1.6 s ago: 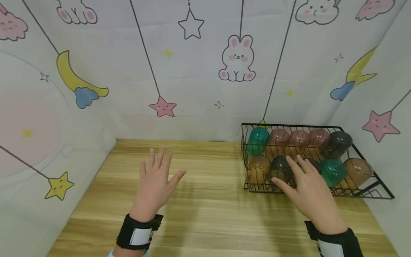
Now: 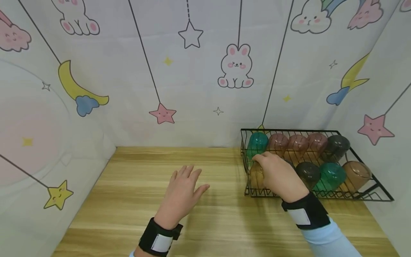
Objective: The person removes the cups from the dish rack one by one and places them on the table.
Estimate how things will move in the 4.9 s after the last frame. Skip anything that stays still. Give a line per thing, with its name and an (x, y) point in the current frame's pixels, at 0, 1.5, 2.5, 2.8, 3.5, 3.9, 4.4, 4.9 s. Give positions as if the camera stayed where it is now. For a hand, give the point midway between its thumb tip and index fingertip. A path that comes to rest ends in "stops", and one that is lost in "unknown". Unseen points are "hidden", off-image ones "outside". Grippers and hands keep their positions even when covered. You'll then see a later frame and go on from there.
amber cup: (258, 175) (245, 151) (232, 156) (229, 159) (229, 160) (216, 155) (154, 144) (123, 156)
left hand: (202, 177) (198, 167) (209, 146) (218, 147) (225, 149) (211, 144) (149, 136) (119, 148)
right hand: (255, 167) (247, 154) (230, 159) (227, 161) (222, 164) (229, 159) (255, 162) (265, 166)

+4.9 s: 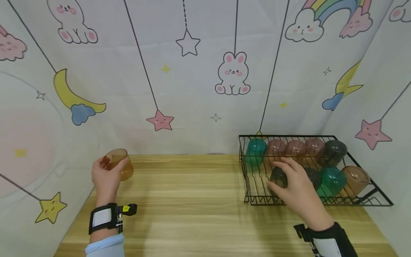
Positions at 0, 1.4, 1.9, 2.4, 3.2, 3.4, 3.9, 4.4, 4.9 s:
dark gray cup: (279, 179) (279, 179) (279, 179) (279, 179) (279, 184) (279, 184) (282, 184) (274, 175) (259, 162)
left hand: (115, 156) (115, 166) (119, 154) (183, 165) (217, 188) (217, 188) (216, 188) (213, 184) (206, 175)
right hand: (264, 172) (250, 179) (257, 175) (263, 176) (271, 175) (273, 175) (277, 173) (271, 169) (257, 163)

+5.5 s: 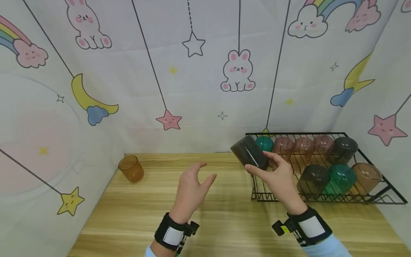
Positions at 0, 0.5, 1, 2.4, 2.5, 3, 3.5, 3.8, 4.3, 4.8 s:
dark gray cup: (250, 153) (245, 156) (241, 158) (238, 160) (238, 160) (225, 157) (189, 150) (170, 152) (156, 159) (155, 163)
left hand: (208, 167) (213, 153) (227, 149) (234, 152) (233, 152) (220, 149) (184, 143) (165, 146) (153, 154) (151, 157)
right hand: (252, 157) (245, 160) (241, 163) (235, 166) (235, 166) (242, 164) (244, 165) (238, 169) (241, 174) (243, 173)

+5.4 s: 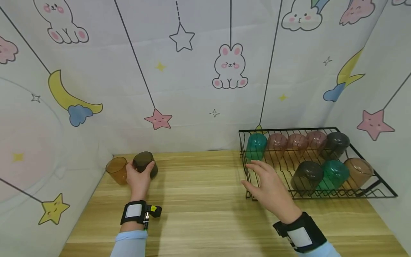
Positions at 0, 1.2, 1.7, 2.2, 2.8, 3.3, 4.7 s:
dark gray cup: (307, 178) (307, 178) (307, 178) (299, 180) (297, 181) (297, 173) (249, 160)
left hand: (141, 160) (161, 147) (208, 171) (214, 179) (220, 187) (219, 187) (209, 164)
right hand: (240, 173) (254, 169) (282, 174) (287, 173) (294, 171) (297, 166) (250, 160)

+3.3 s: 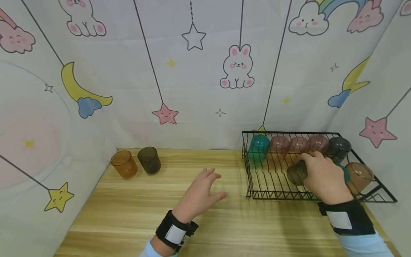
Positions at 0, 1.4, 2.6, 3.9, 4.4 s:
dark gray cup: (299, 172) (253, 155) (241, 157) (238, 161) (237, 163)
left hand: (221, 183) (213, 161) (221, 153) (231, 153) (230, 153)
right hand: (298, 168) (253, 158) (240, 162) (233, 166) (233, 168)

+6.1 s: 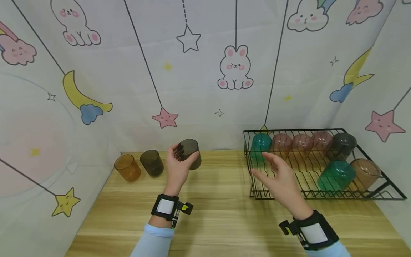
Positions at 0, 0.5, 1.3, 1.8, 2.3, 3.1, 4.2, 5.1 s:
dark gray cup: (189, 154) (177, 159) (174, 163) stops
teal cup: (260, 146) (260, 146) (260, 146) (260, 146) (260, 146) (257, 147) (259, 156) (263, 149)
left hand: (186, 147) (173, 153) (170, 157) (170, 151) (201, 158) (215, 173) stops
right hand: (253, 161) (252, 166) (252, 169) (254, 159) (256, 153) (250, 141) (256, 150) (262, 149)

